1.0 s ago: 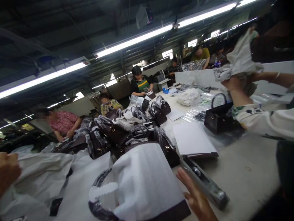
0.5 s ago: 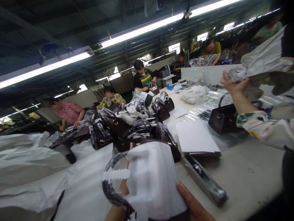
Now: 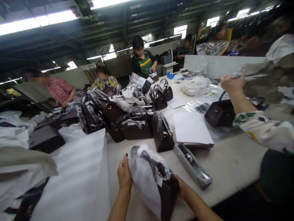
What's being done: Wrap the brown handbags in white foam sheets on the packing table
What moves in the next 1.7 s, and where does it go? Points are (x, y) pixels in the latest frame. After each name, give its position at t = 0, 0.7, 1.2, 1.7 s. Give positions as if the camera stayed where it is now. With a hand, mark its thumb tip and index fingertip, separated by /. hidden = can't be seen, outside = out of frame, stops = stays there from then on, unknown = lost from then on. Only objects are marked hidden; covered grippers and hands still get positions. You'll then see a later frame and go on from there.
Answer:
brown handbag wrapped in white foam: (153, 183) (148, 177) stops
right hand: (166, 168)/(160, 176) (172, 185)/(168, 179) (177, 174)/(174, 166) (167, 185)/(165, 164)

